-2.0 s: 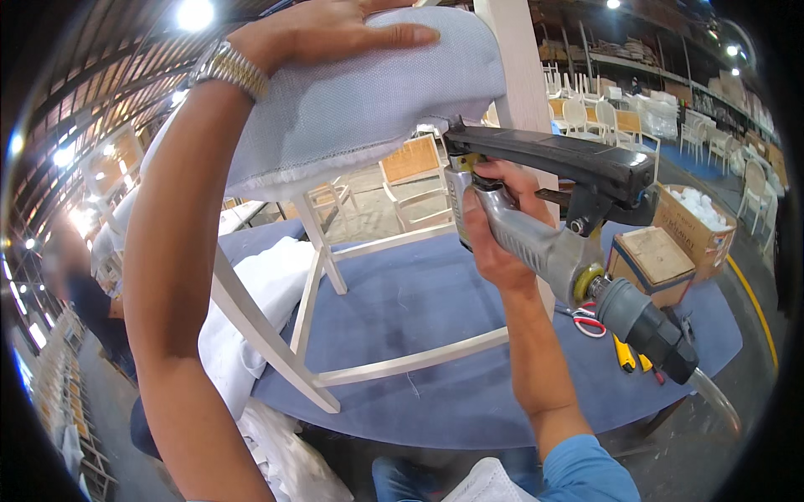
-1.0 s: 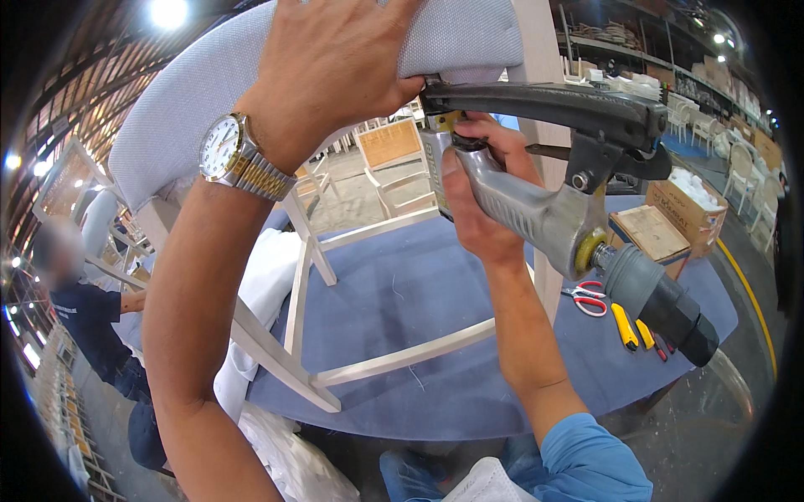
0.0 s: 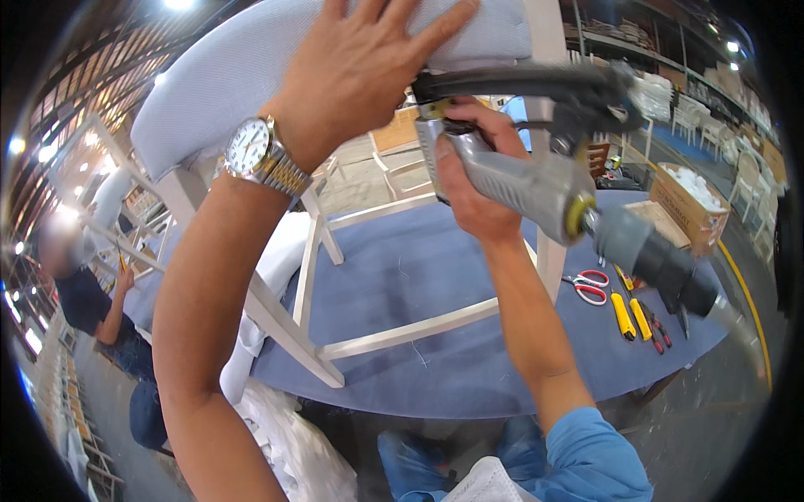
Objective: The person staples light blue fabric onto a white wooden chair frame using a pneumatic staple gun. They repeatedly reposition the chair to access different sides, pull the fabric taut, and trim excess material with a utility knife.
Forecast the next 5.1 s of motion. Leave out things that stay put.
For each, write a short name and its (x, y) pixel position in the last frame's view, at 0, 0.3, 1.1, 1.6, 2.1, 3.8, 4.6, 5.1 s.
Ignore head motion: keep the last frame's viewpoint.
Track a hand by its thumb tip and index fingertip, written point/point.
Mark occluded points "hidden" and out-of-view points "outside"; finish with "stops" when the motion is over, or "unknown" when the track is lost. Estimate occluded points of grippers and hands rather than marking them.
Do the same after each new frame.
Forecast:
pneumatic staple gun: (521, 163) (559, 193) (513, 173) (490, 165) (467, 165) (460, 172) (562, 290) (596, 209)
left hand: (407, 44)/outside outside (389, 66)/outside (370, 56)/outside (353, 109)/(429, 24) (337, 49)/outside outside (563, 2)/outside
right hand: (443, 143)/(453, 112) (487, 165)/(498, 130) (427, 147)/(440, 115) (408, 148)/(416, 118) (398, 163)/(409, 131) (374, 162)/(383, 131) (521, 262)/(534, 238) (554, 192)/(555, 165)

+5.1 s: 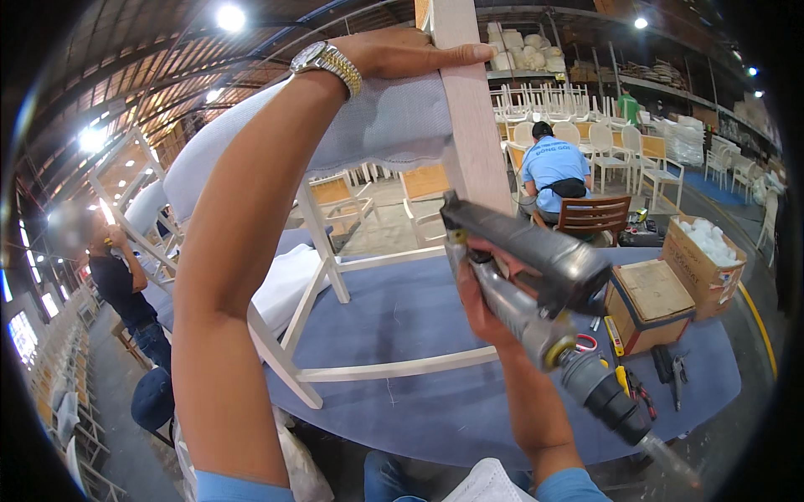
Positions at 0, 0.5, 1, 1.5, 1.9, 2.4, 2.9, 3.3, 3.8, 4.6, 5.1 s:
pneumatic staple gun: (521, 282) (522, 241) (508, 229) (510, 223) (506, 223) (534, 275) (507, 257) (508, 281) (531, 435) (535, 423) (543, 430)
white wooden chair with light blue seat: (358, 138) (358, 138) (358, 138) (358, 138) (358, 138) (358, 138) (358, 138) (358, 138) (358, 138) (382, 143) (379, 130)
left hand: (490, 66)/(449, 58) (497, 101)/(417, 86) (504, 104)/(409, 88) (500, 106)/(411, 96) (502, 106)/(415, 83) (400, 54)/(402, 25) (419, 147)/(402, 50) (419, 133)/(414, 49) (254, 339)/(235, 321) (332, 375)/(337, 356) (338, 371)/(334, 353)
right hand: (473, 265)/(480, 239) (450, 222)/(462, 190) (436, 210)/(453, 177) (439, 208)/(458, 177) (443, 210)/(452, 181) (473, 257)/(480, 230) (439, 229)/(455, 197) (446, 261)/(462, 235) (505, 431)/(512, 418) (511, 425)/(522, 412) (516, 424)/(525, 411)

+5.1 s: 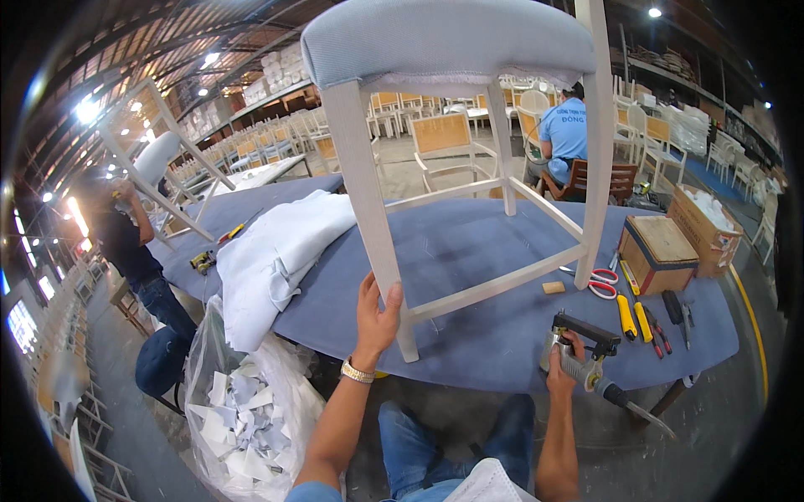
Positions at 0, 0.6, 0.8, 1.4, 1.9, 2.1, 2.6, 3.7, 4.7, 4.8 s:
pneumatic staple gun: (580, 354) (556, 360) (563, 364) (574, 367) (572, 323) (588, 297) (587, 190) (484, 148) (522, 177) (505, 173)
white wooden chair with light blue seat: (446, 63) (423, 107) stops
left hand: (399, 287)/(390, 272) (271, 36)/(245, 4) (312, 75)/(289, 46) (304, 193)/(301, 163) outside outside/(440, 8) (506, 67)/outside (438, 78)/(507, 15) (467, 66)/outside (460, 74)/outside
right hand: (556, 349)/(564, 336) (534, 355)/(534, 347) (540, 357)/(549, 344) (556, 358)/(555, 353) (539, 314)/(544, 293) (547, 274)/(556, 244) (546, 157)/(556, 127) (483, 135)/(494, 113) (497, 147)/(510, 130) (484, 145)/(497, 125)

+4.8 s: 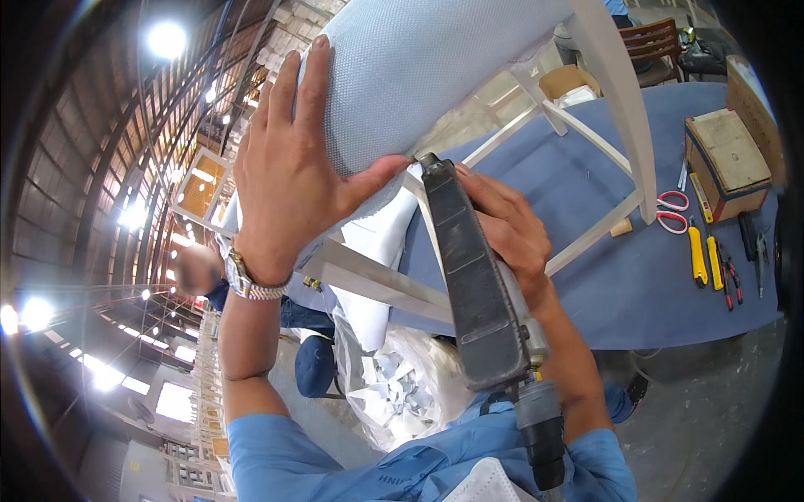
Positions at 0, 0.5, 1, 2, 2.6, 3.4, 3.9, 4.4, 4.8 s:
pneumatic staple gun: (477, 276) (434, 274) (418, 267) (425, 294) (403, 281) (447, 294) (395, 302) (391, 284) (419, 291)
left hand: (392, 158)/(325, 41) (384, 173)/(342, 71) (357, 156)/(375, 91) (358, 185)/(308, 88) (356, 169)/(334, 93) (349, 199)/(279, 100) (344, 198)/(292, 111) (346, 189)/(300, 109) (342, 215)/(285, 112)
right hand: (454, 235)/(457, 214) (430, 238)/(430, 215) (421, 242)/(416, 222) (412, 257)/(414, 236) (409, 252)/(404, 233) (426, 269)/(429, 249) (396, 268)/(387, 250) (395, 255)/(387, 240) (411, 268)/(407, 252)

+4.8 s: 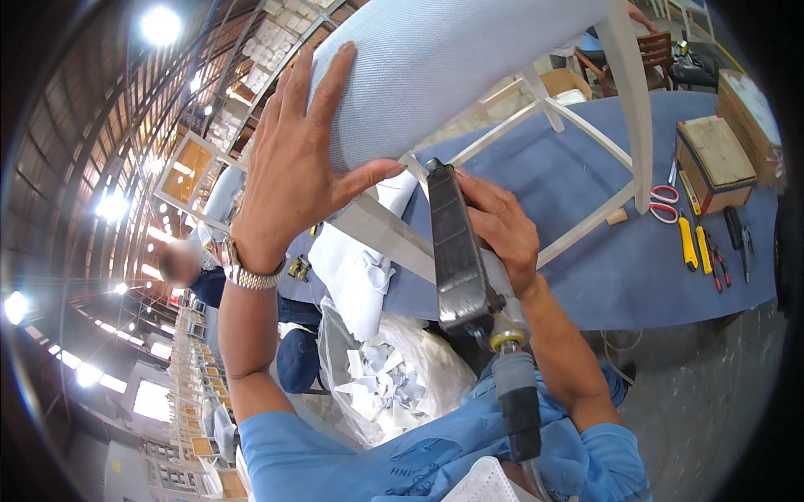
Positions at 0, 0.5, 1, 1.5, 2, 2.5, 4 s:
pneumatic staple gun: (465, 251) (447, 257) (464, 244) (457, 259) (449, 256) (429, 261) (436, 237)
left hand: (387, 171)/(362, 49) (381, 165)/(373, 57) (377, 174)/(358, 57) (372, 168)/(353, 64) (380, 161)/(368, 67) (368, 176)/(366, 71) (408, 132)/(404, 27)
right hand: (455, 230)/(457, 210) (433, 226)/(431, 204) (444, 221)/(442, 201) (428, 233)/(427, 212) (425, 231)/(422, 209) (431, 237)/(428, 215) (459, 200)/(462, 178)

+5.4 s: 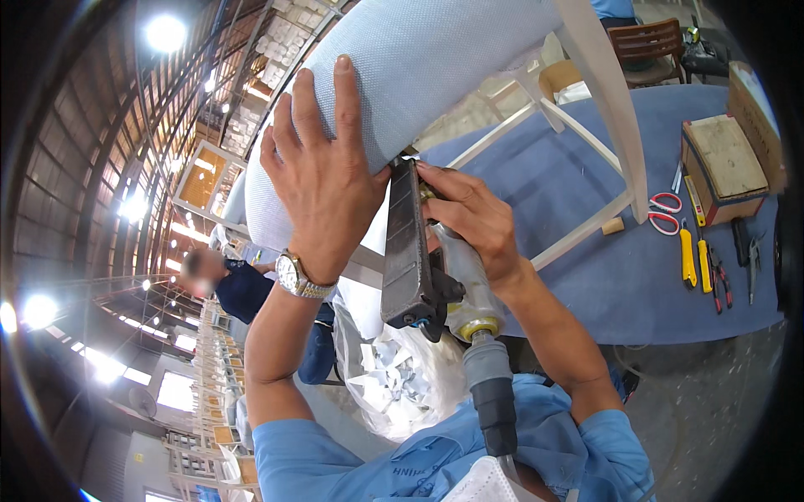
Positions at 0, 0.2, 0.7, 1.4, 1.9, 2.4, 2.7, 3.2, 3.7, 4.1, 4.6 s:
pneumatic staple gun: (425, 251) (425, 244) (634, 260) (629, 274) (611, 270) (588, 264) stops
white wooden chair with light blue seat: (402, 100) (402, 100) (402, 100) (446, 132) (414, 112) (471, 91) (367, 65) (344, 40) (335, 42) (319, 52) (317, 53)
left hand: (384, 162)/(352, 63) (381, 154)/(355, 60) (395, 163)/(369, 103) (422, 273)/(403, 238) (421, 281)/(412, 230) (369, 206)/(359, 185) (289, 164)/(309, 169) (279, 116)/(301, 125) (278, 118)/(302, 127) (275, 122)/(300, 124) (276, 127)/(299, 129)
right hand: (429, 228)/(427, 210) (428, 221)/(426, 203) (601, 252)/(613, 233) (611, 274)/(607, 279) (627, 164)/(637, 166) (633, 85)/(617, 90) (556, 43)/(565, 58) outside outside (203, 87)/(196, 64) (230, 88)/(237, 66)

